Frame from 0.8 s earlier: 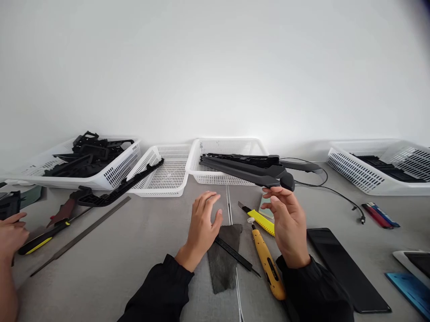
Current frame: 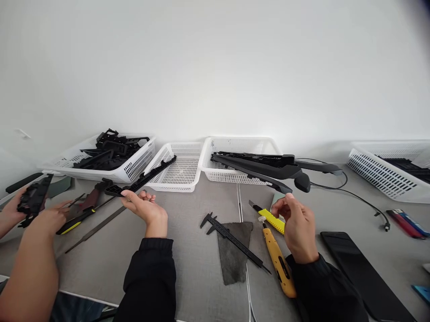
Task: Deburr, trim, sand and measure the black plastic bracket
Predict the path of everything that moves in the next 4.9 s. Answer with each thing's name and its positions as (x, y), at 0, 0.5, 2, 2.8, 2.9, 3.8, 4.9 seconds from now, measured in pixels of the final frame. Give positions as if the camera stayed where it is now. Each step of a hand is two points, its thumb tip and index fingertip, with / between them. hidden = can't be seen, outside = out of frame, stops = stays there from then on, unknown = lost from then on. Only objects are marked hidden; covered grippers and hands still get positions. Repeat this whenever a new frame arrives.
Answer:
long black plastic bracket: (142, 181) (173, 171) (214, 165) (208, 242) (219, 240) (227, 242) (211, 242)
black caliper: (236, 242) (236, 242) (236, 242) (236, 242) (236, 242) (241, 234) (246, 201)
left hand: (121, 192)/(129, 192) (160, 180)/(167, 173) (224, 199)/(226, 186) (232, 207)/(240, 205) (232, 202)/(234, 201) (230, 208)/(236, 204) (213, 195)/(221, 190)
right hand: (286, 193)/(277, 210) (293, 190)/(279, 192) (238, 220)/(235, 222) (261, 200)/(265, 189) (257, 202)/(258, 195) (237, 237)/(237, 235) (253, 204)/(252, 206)

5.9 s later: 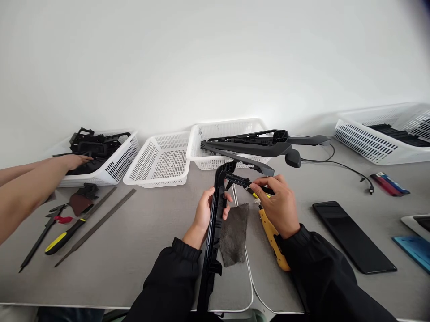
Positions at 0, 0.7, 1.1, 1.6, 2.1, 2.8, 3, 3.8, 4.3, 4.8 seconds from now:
long black plastic bracket: (214, 237) (219, 238) stops
left hand: (216, 186)/(227, 184) (219, 184)/(233, 202) (222, 184)/(233, 201) (222, 185)/(236, 202) (220, 185)/(237, 197) (219, 185)/(235, 191) stops
right hand: (252, 182)/(253, 187) (244, 189)/(246, 186) (244, 190)/(242, 179) (248, 189)/(242, 181) (249, 189)/(243, 180) (250, 192)/(247, 178) (252, 191)/(251, 183) (248, 189)/(246, 183) stops

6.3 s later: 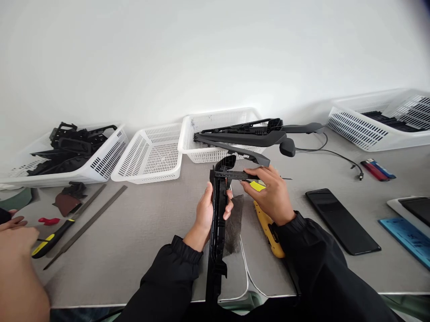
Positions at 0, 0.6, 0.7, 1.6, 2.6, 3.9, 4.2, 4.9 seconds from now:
black caliper: (242, 176) (241, 176) (241, 176) (241, 177) (241, 177) (244, 177) (230, 187) (229, 189)
left hand: (211, 179)/(227, 184) (212, 179)/(227, 183) (212, 178)/(227, 184) (213, 177)/(227, 183) (213, 179)/(227, 184) (204, 175)/(222, 177) (200, 176)/(214, 174) (203, 176)/(213, 172)
right hand: (245, 179)/(243, 175) (244, 180)/(244, 176) (244, 180)/(243, 175) (244, 180)/(242, 175) (245, 181)/(244, 175) (244, 181)/(245, 174) (235, 190)/(232, 184) (234, 192)/(231, 186)

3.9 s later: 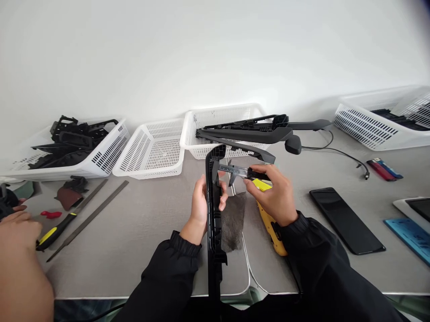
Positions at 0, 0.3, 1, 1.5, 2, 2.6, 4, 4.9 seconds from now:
long black plastic bracket: (214, 225) (213, 224) (215, 224) (215, 223) (214, 224) (214, 224) (213, 225) (207, 220)
black caliper: (247, 174) (233, 184) (232, 186) (231, 187) (230, 189) (230, 188) (229, 189) (224, 205)
left hand: (207, 171)/(225, 173) (202, 172)/(216, 170) (205, 172)/(215, 168) (203, 171)/(213, 168) (200, 172)/(212, 167) (201, 172)/(212, 167) (199, 171)/(213, 165) (185, 167)/(198, 158)
right hand: (247, 178)/(248, 171) (238, 187)/(234, 181) (237, 189)/(234, 183) (237, 191)/(232, 184) (236, 191)/(232, 185) (235, 192)/(232, 185) (234, 192)/(231, 185) (227, 209)/(223, 202)

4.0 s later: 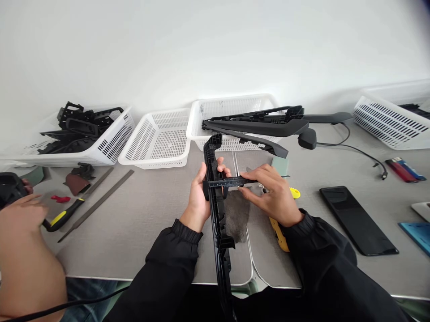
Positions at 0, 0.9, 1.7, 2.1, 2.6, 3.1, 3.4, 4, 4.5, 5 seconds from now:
long black plastic bracket: (218, 216) (211, 212) (213, 202) (205, 207) stops
black caliper: (236, 182) (230, 198) (238, 181) (226, 204) stops
left hand: (205, 162)/(220, 157) (191, 158)/(204, 149) (198, 160)/(211, 152) (186, 158)/(200, 149) (182, 158)/(196, 149) stops
right hand: (241, 185)/(238, 178) (233, 202)/(229, 194) (241, 187)/(240, 178) (235, 202)/(229, 197) (234, 202)/(230, 197) (232, 204)/(229, 196) (231, 203)/(228, 196) stops

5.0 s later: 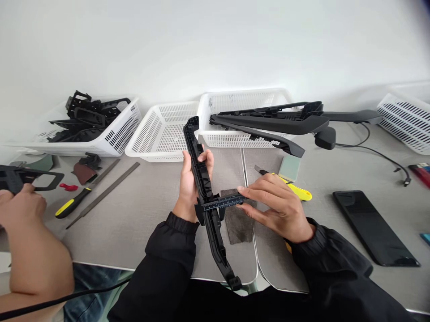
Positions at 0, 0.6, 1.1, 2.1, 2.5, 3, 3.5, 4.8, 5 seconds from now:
long black plastic bracket: (207, 202) (206, 201) (206, 201) (206, 201) (206, 202) (208, 197) (208, 193) (217, 199) (216, 198)
black caliper: (230, 200) (229, 200) (230, 200) (230, 200) (230, 200) (248, 181) (242, 188) (256, 193) (256, 193)
left hand: (185, 152)/(201, 142) (185, 152)/(200, 142) (185, 152)/(201, 143) (186, 151)/(200, 142) (185, 152)/(201, 143) (188, 151)/(204, 144) (192, 150)/(206, 144) (210, 154)/(219, 155) (210, 153)/(219, 155)
right hand: (239, 202)/(234, 192) (239, 202)/(232, 190) (239, 202)/(234, 190) (239, 202)/(236, 192) (239, 202)/(236, 192) (249, 189)/(252, 178) (238, 194)/(248, 194) (280, 163)/(282, 175) (281, 172)/(279, 176)

